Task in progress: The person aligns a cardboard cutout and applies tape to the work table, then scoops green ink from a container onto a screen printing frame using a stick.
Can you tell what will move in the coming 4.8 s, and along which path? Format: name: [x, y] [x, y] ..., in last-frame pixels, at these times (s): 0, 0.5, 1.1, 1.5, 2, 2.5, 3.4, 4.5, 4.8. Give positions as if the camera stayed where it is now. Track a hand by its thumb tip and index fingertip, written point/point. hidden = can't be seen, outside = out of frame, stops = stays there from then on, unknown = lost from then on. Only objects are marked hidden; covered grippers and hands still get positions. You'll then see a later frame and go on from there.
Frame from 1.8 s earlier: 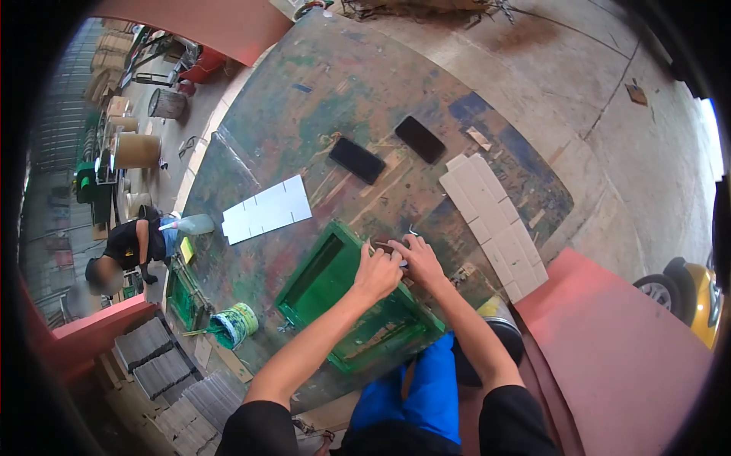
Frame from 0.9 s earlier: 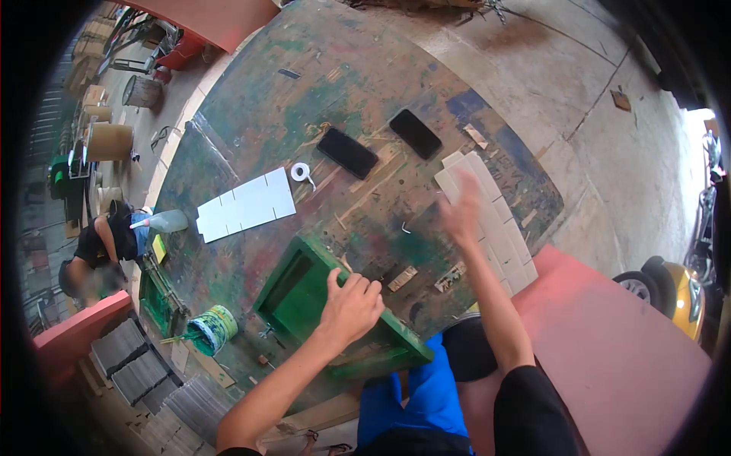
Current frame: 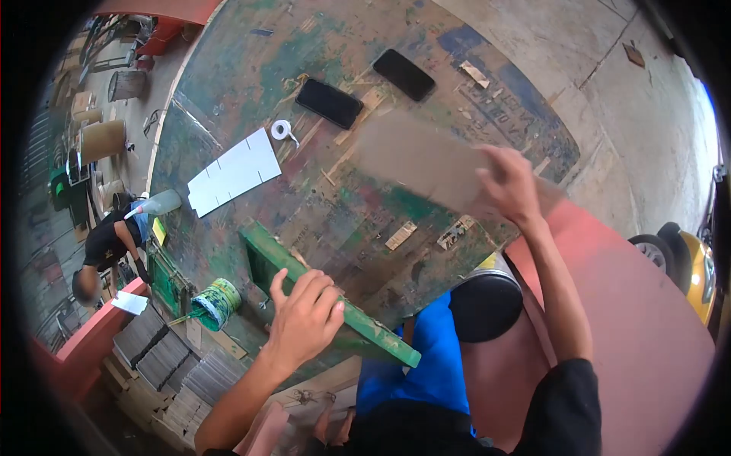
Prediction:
green screen printing frame: [326, 303] [314, 323] [316, 319] [318, 315] [320, 312] [330, 294] [342, 265] stops
brown cardboard cutout: [440, 165] [365, 223] [354, 239] [357, 238] [347, 235] [356, 227] [367, 197] [362, 219] [362, 219]
left hand: [337, 306]/[334, 298] [319, 330]/[315, 323] [320, 324]/[318, 316] [326, 320]/[321, 313] [327, 318]/[323, 311] [345, 294]/[341, 285] [387, 223]/[384, 221] [309, 363]/[307, 360] [262, 348]/[260, 342]
right hand: [483, 173]/[483, 152] [336, 224]/[334, 224] [319, 242]/[322, 242] [323, 242]/[315, 237] [397, 208]/[391, 188] [401, 202]/[398, 194] [396, 204]/[389, 197] [329, 187]/[337, 166] [218, 310]/[208, 297]

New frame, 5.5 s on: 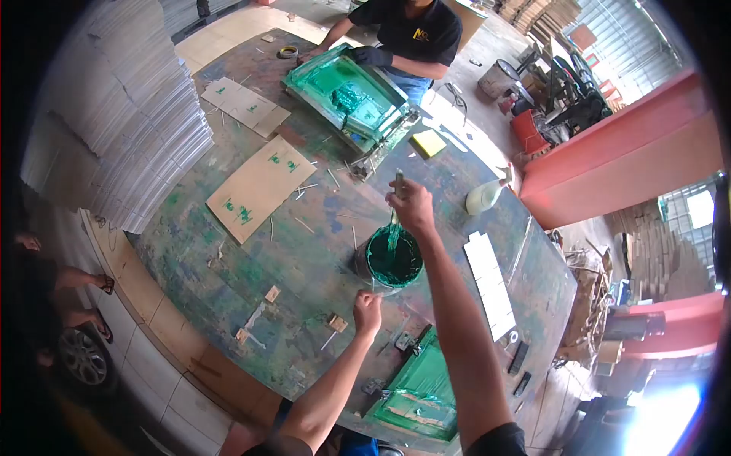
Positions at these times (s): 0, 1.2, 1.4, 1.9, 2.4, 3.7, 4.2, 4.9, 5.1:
small bucket of green ink: [389, 258] [395, 326] [391, 334] [402, 347] [405, 346] [385, 337] stops
ink-covered wooden stick: [395, 217] [420, 354] [421, 368] [413, 378] [406, 380] [448, 409] stops
left hand: [374, 292]/[373, 293] [364, 334]/[365, 333] [361, 341]/[361, 341] [380, 341]/[378, 345] [387, 344]/[388, 343] [367, 346]/[376, 334] stops
right hand: [388, 197]/[395, 185] [444, 366]/[443, 362] [440, 387]/[442, 381] [442, 391]/[432, 387] [441, 400]/[427, 393] [460, 436]/[459, 429] stops

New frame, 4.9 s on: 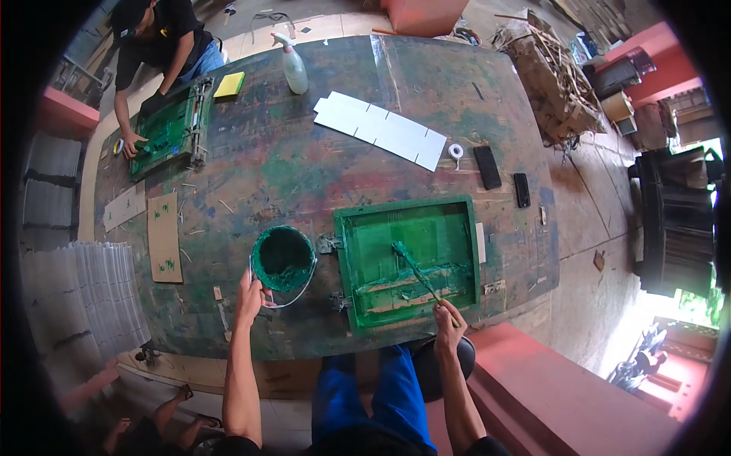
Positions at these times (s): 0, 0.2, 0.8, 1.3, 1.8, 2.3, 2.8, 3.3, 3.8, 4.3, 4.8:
small bucket of green ink: [283, 260] [283, 260] [282, 261] [282, 260] [282, 260] [287, 260] [292, 258] [302, 258] [305, 259] [302, 257] [299, 256]
ink-covered wooden stick: [423, 279] [420, 278] [419, 275] [417, 270] [417, 271] [424, 270] [433, 270] [353, 285] [339, 281] stops
left hand: [258, 282]/[261, 267] [258, 282]/[261, 268] [258, 281]/[261, 272] [258, 283]/[261, 273] [258, 284]/[261, 273] [263, 278]/[265, 270] [267, 276]/[270, 268] [275, 273]/[278, 263] [278, 276]/[284, 264] [274, 273]/[281, 264] [269, 275]/[275, 264]
right hand: [443, 308]/[441, 300] [445, 307]/[442, 300] [445, 303]/[442, 296] [446, 302]/[444, 295] [446, 303]/[444, 295] [454, 302]/[451, 295] [466, 301]/[460, 295] [401, 305]/[396, 298] [358, 287]/[355, 282] [363, 285]/[354, 284] [373, 288]/[362, 285]

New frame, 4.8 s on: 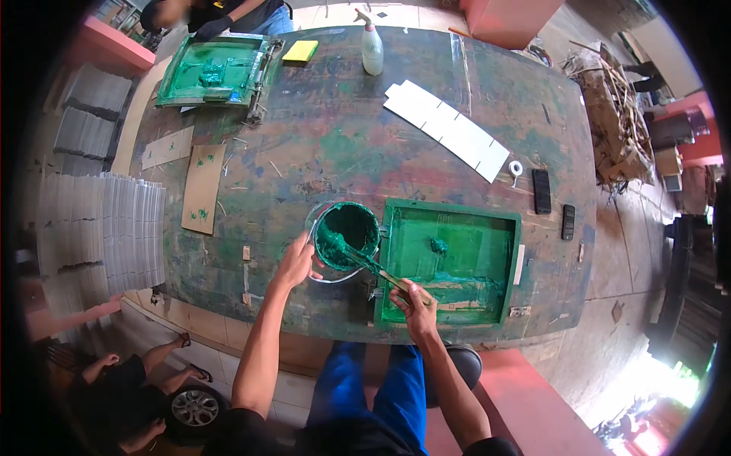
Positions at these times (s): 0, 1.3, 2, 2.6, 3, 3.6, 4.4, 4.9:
ink-covered wooden stick: [383, 272] [470, 275] [468, 277] [469, 277] [472, 277] [473, 279] [447, 278] [378, 257]
right hand: [414, 285]/[402, 280] [468, 319]/[475, 304] [466, 320]/[472, 305] [466, 320]/[472, 306] [465, 320]/[472, 307] [469, 320]/[475, 307] [455, 331]/[454, 318] [403, 287]/[398, 271]

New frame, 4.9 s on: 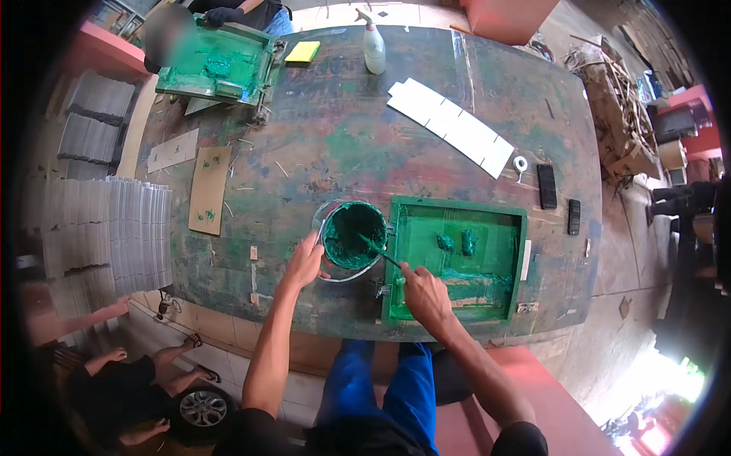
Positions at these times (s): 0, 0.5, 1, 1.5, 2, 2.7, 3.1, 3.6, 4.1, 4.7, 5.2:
ink-covered wooden stick: [385, 254] [373, 272] [373, 273] [377, 267] [482, 274] [470, 275] [469, 276] [466, 281] [465, 281] [397, 282] [369, 267]
right hand: [410, 283]/[406, 268] [398, 286]/[389, 276] [402, 293]/[389, 284] [423, 311]/[413, 299] [491, 318]/[494, 304] [477, 315]/[482, 301] [474, 322]/[480, 308] [471, 329]/[477, 314] [471, 331]/[477, 319] [434, 331]/[432, 314] [394, 286]/[390, 278]

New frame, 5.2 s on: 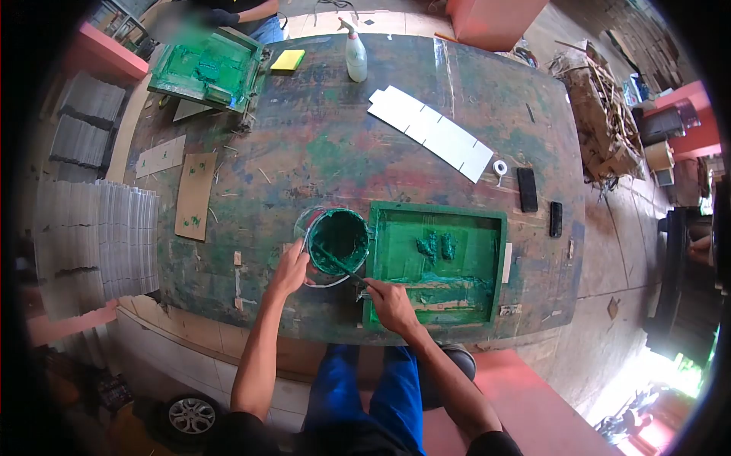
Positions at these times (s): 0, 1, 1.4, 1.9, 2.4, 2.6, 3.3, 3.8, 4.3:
small bucket of green ink: [336, 242] [324, 238] [321, 238] [319, 238] [319, 240] [315, 239] [310, 246] stops
ink-covered wooden stick: [346, 269] [379, 278] [467, 286] [463, 276] [455, 277] [457, 278] [469, 282] [463, 286] [467, 289]
left hand: [305, 255]/[310, 249] [292, 250]/[300, 241] [291, 249]/[298, 239] [290, 254]/[293, 243] [289, 254]/[293, 245] [286, 258]/[292, 243] [284, 264]/[291, 254] stops
right hand: [371, 288]/[367, 280] [418, 319]/[409, 313] [473, 332]/[475, 322] [466, 322]/[469, 309] [464, 324]/[471, 313] [464, 327]/[465, 318] [468, 328]/[463, 320] [463, 335]/[467, 322] [464, 333]/[470, 322]

